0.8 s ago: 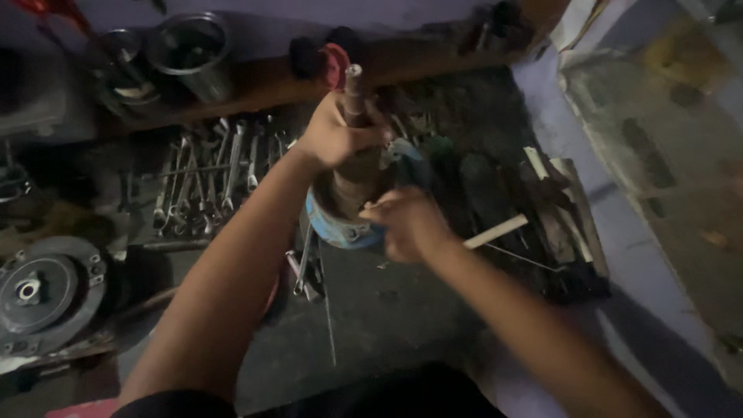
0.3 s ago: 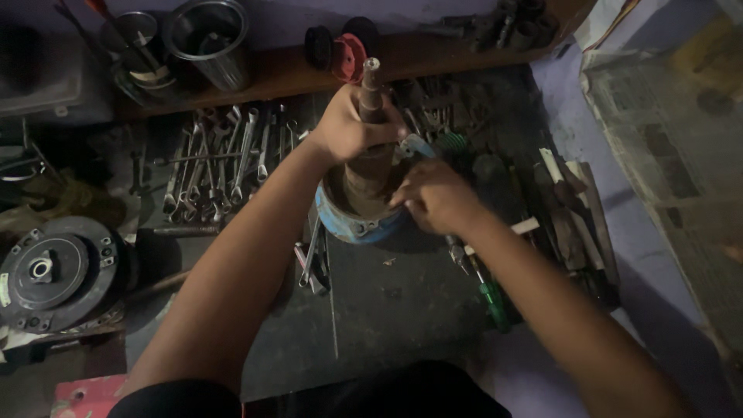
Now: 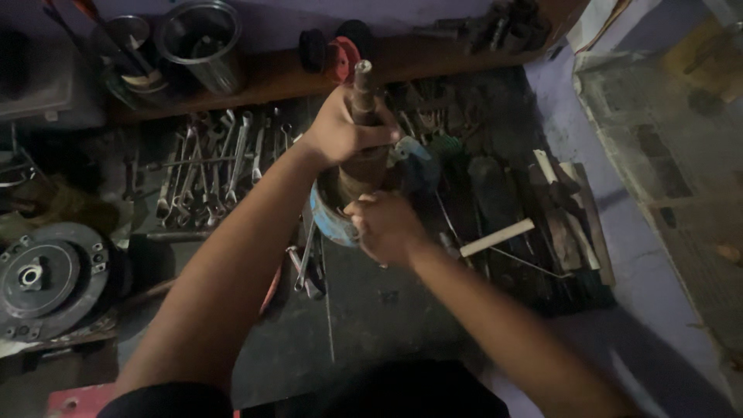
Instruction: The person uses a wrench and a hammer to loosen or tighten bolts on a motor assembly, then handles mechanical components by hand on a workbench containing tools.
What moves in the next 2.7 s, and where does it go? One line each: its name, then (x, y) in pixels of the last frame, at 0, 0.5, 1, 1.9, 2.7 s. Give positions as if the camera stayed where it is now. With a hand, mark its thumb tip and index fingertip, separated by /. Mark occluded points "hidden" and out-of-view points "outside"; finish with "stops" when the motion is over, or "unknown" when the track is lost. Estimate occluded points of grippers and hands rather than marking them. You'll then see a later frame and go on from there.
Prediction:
left hand: (393, 139)/(393, 133) (394, 139)/(393, 135) (394, 139)/(391, 133) (392, 136)/(389, 131) (393, 120)/(367, 106)
right hand: (357, 221)/(351, 213) (408, 182)/(405, 177) (430, 175)/(432, 160) (359, 210)/(386, 165) (390, 227)/(382, 204)

